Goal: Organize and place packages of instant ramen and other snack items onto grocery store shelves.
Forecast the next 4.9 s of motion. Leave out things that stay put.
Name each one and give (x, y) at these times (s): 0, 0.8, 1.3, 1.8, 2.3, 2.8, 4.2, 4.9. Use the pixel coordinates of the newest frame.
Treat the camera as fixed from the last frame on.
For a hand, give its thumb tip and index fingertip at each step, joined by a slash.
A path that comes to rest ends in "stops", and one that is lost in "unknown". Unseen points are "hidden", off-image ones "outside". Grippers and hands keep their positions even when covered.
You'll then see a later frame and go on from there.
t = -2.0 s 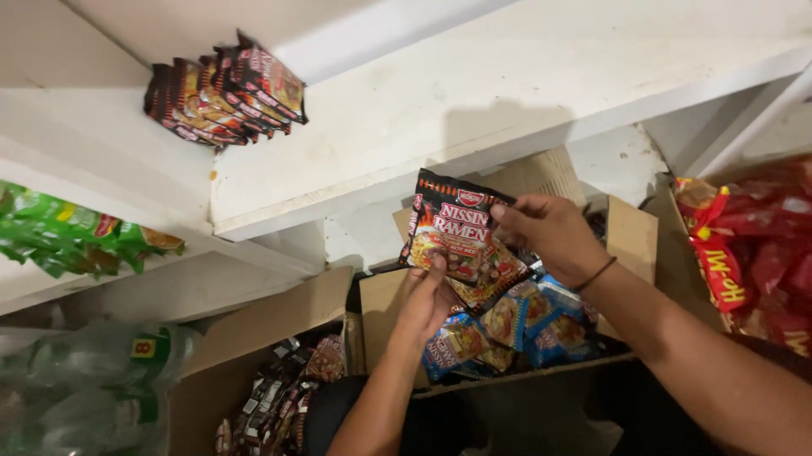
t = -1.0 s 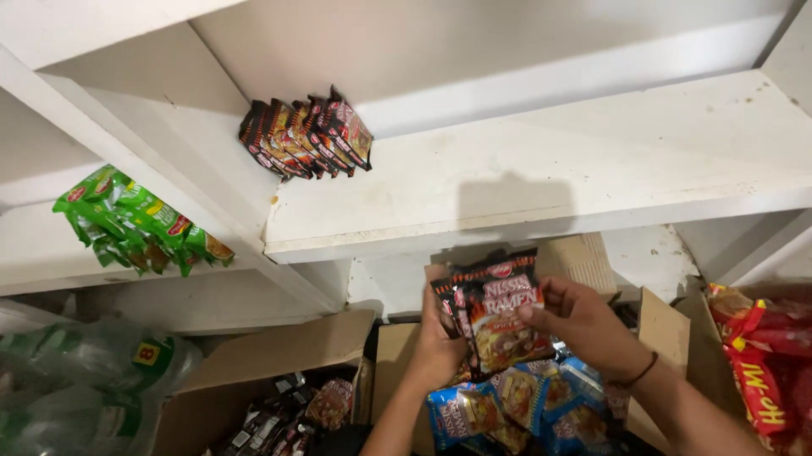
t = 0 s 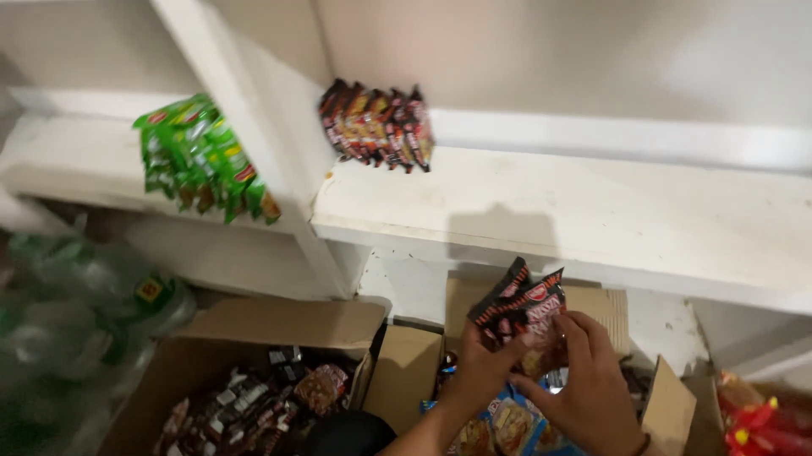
black Nissin Ramen packet bunch: (520, 310) (469, 111) (455, 108) (452, 115) (453, 139) stops
black Nissin Ramen packet: hidden hidden hidden hidden (531, 334) (531, 334) (561, 341) (508, 289)
left hand: (531, 337)/(514, 313) (465, 133)/(446, 120) (440, 135)/(427, 114) (438, 145)/(415, 126) (431, 160)/(417, 139) (508, 305)/(498, 291) (544, 363)/(539, 337) (466, 278)/(511, 281)
right hand: (518, 375)/(556, 313) (464, 157)/(480, 109) (451, 138)/(466, 105) (444, 151)/(461, 107) (451, 159)/(475, 105) (553, 385)/(553, 374) (604, 388)/(601, 376) (609, 391)/(604, 371)

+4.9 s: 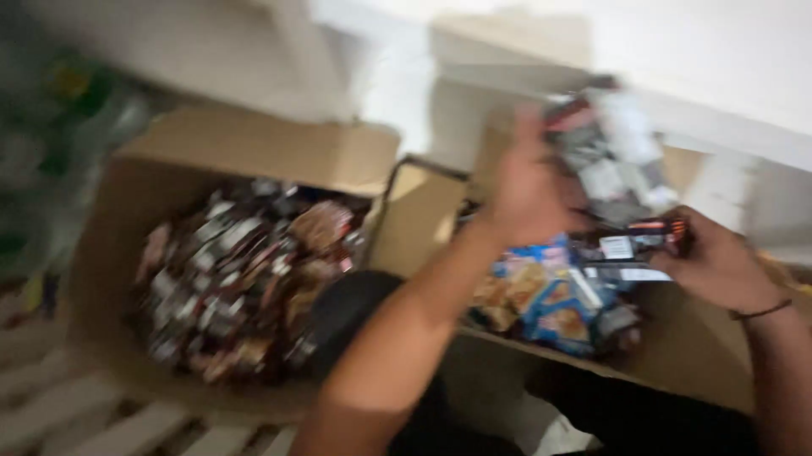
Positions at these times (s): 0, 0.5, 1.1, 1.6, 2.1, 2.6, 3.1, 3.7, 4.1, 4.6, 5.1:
black Nissin Ramen packet: (609, 152) (574, 119) (527, 316) (564, 330) (628, 188) (629, 187) (558, 225) (575, 194) (681, 188) (640, 154) (657, 193)
black Nissin Ramen packet: (631, 247) (754, 199) (776, 234) (811, 228) outside (718, 209) (772, 196) (806, 196) (770, 201) (756, 203) (673, 214)
left hand: (530, 118)/(607, 134) (502, 116)/(544, 134) (543, 235)/(561, 208) (544, 317)/(542, 293) (596, 226)/(593, 162) (605, 180)/(619, 189) (554, 231)/(544, 209) (533, 174)/(539, 180) (601, 184)/(592, 158) (639, 200)/(627, 153) (644, 215)/(650, 165)
right hand: (656, 266)/(657, 243) (794, 228)/(810, 209) outside outside outside (681, 248)/(677, 238) (748, 236)/(763, 206) (778, 231)/outside (687, 234)/(722, 189) (793, 228)/(751, 205) (675, 231)/(682, 195)

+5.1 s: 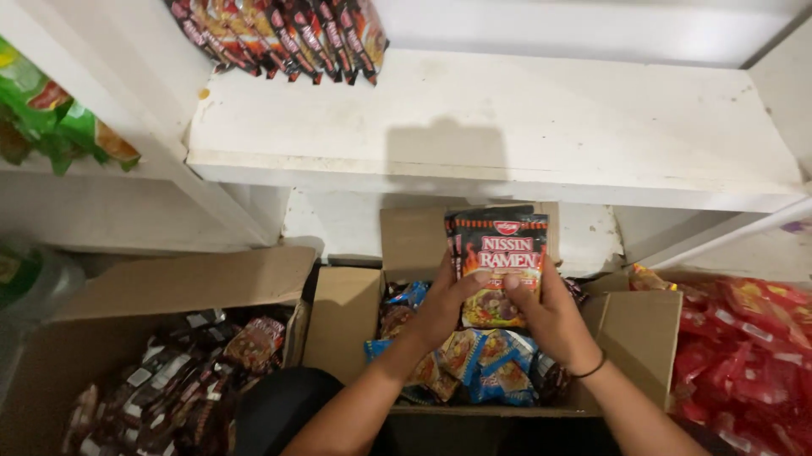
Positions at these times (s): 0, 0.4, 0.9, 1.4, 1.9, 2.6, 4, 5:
black Nissin Ramen packet: (488, 256) (462, 267) (483, 303) (487, 310) (477, 278) (526, 228) (538, 225) (460, 147)
black Nissin Ramen packet: (504, 269) (475, 281) (490, 309) (493, 314) (480, 286) (557, 237) (577, 238) (478, 171)
left hand: (481, 275)/(478, 237) (437, 240)/(458, 248) (478, 268)/(481, 271) (483, 276)/(489, 271) (435, 240)/(455, 253) (470, 275)/(478, 292) (479, 277)/(499, 289) (483, 233)/(460, 165)
right hand: (507, 281)/(508, 253) (476, 309)/(489, 264) (511, 275)/(509, 270) (527, 267)/(525, 273) (494, 291)/(492, 264) (585, 236)/(560, 220) (607, 251)/(583, 238) (463, 193)/(523, 146)

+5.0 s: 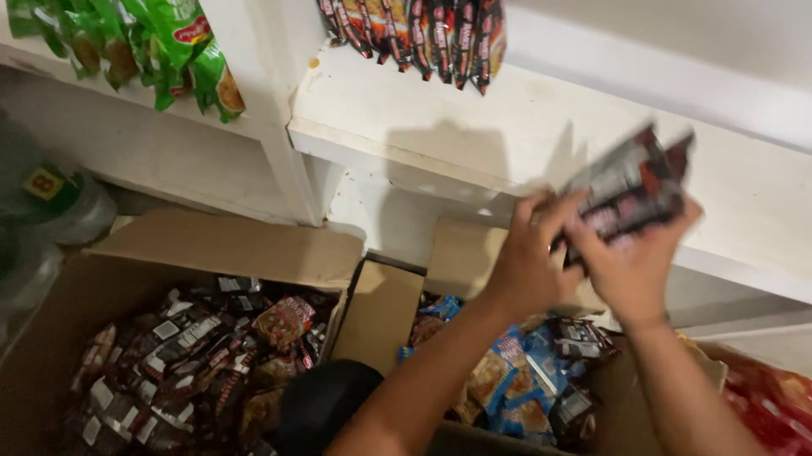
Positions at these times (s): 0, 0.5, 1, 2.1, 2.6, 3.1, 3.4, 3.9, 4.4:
black Nissin Ramen packet: (612, 177) (527, 41) (487, 25) hidden hidden hidden hidden (585, 66) (585, 66)
black Nissin Ramen packet: (633, 206) (565, 54) (528, 35) hidden hidden hidden hidden (543, 70) (543, 70)
pair of black Nissin Ramen packets: hidden hidden hidden hidden hidden hidden (307, 249) (597, 310) (598, 303)
left hand: (581, 268)/(579, 193) (547, 206)/(530, 165) (539, 215)/(539, 187) (502, 233)/(500, 200) (207, 368)/(166, 295) (145, 352)/(128, 319) (277, 282)/(301, 228) (588, 310)/(591, 278) (530, 263)/(547, 268)
right hand: (573, 222)/(654, 192) (540, 90)/(589, 56) (497, 71)/(553, 21) unknown

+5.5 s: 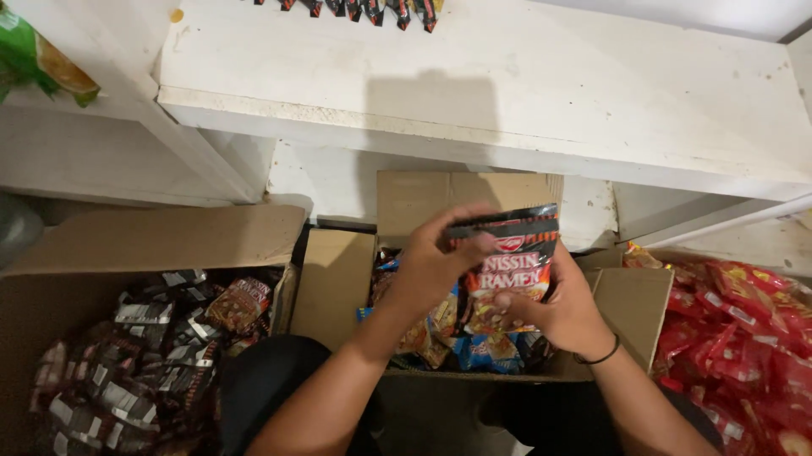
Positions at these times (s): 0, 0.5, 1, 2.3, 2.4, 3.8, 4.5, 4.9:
pair of black Nissin Ramen packets: (505, 267) (498, 234) (496, 226) (515, 221) (528, 232) outside outside outside
left hand: (481, 220)/(488, 221) (493, 251)/(489, 226) (503, 262)/(486, 220) (507, 273)/(479, 221) (500, 278)/(476, 233) (430, 167)/(415, 105) (445, 151)/(411, 93) (454, 55)/outside
right hand: (500, 300)/(510, 247) (522, 278)/(541, 218) (559, 270)/(538, 224) (505, 276)/(568, 216) (471, 278)/(512, 229) outside outside (458, 23)/outside

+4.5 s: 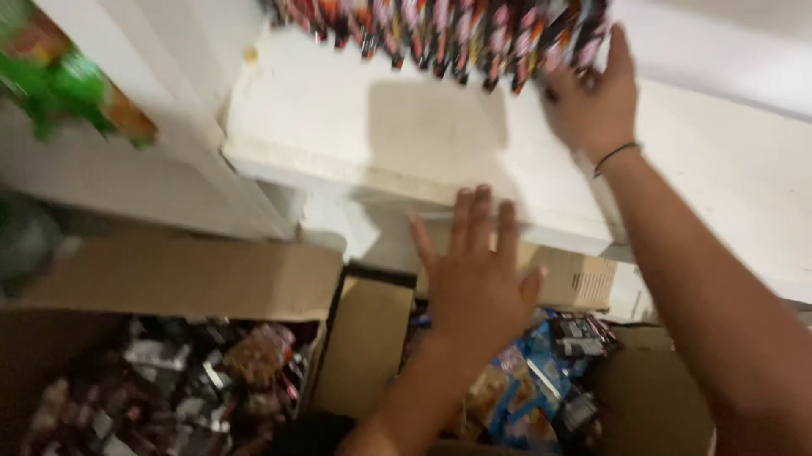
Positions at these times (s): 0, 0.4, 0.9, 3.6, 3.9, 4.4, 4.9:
pair of black Nissin Ramen packets: (575, 41) (561, 49) (565, 41) hidden hidden (611, 47) (611, 47)
black and red ramen packets: hidden hidden hidden hidden (87, 420) (128, 353) (542, 337)
left hand: (533, 262)/(502, 194) (550, 152)/(535, 82) (538, 149)/(544, 72) (166, 421)/(149, 425) (137, 425)/(122, 433) (90, 397)/(92, 380) (483, 316)/(507, 301)
right hand: (550, 67)/(596, 27) (550, 111)/(581, 58) (541, 103)/(572, 30) (555, 316)/(550, 298) (531, 362)/(518, 333) (503, 409)/(493, 368) (609, 387)/(569, 359)

